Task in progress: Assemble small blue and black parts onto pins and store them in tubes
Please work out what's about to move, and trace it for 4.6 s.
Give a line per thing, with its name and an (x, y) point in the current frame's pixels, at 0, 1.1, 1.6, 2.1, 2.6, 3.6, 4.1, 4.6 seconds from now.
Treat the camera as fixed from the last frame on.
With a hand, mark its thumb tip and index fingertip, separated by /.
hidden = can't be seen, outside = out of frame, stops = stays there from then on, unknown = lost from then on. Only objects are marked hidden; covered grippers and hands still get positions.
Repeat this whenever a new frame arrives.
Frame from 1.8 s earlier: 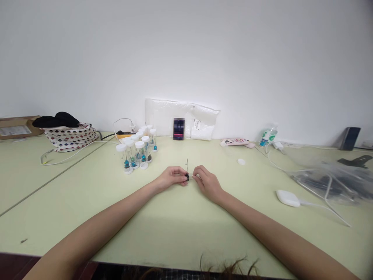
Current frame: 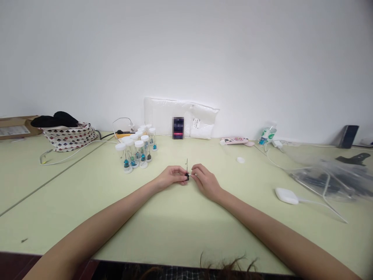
metal pin with black base: (187, 174) (188, 175) (187, 175) (188, 177) (186, 175) (179, 169) (177, 166) (180, 167)
small black screw-like part: (187, 179) (188, 179) (187, 179) hidden hidden (183, 173) (182, 170) (191, 172)
left hand: (187, 178)/(187, 175) (187, 179)/(188, 175) (187, 179)/(188, 176) (189, 182)/(190, 180) (189, 179)/(189, 178) (179, 167)/(179, 165) (177, 163)/(176, 165) (179, 166)/(179, 165)
right hand: (195, 176)/(193, 176) (194, 175)/(192, 177) (194, 176)/(192, 179) (193, 180)/(194, 185) (193, 178)/(192, 183) (192, 178)/(188, 170) (182, 172)/(183, 172) (192, 169)/(193, 171)

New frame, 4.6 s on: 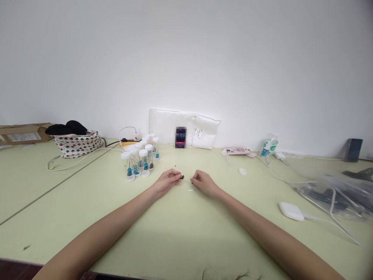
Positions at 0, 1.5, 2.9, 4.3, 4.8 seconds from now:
metal pin with black base: (182, 177) (186, 183) stops
left hand: (181, 176)/(180, 175) (184, 184)/(186, 181) (184, 184)/(183, 182) stops
right hand: (193, 179)/(195, 181) (192, 186)/(191, 184) (191, 188)/(191, 185) (193, 184)/(191, 186) (193, 184)/(192, 185)

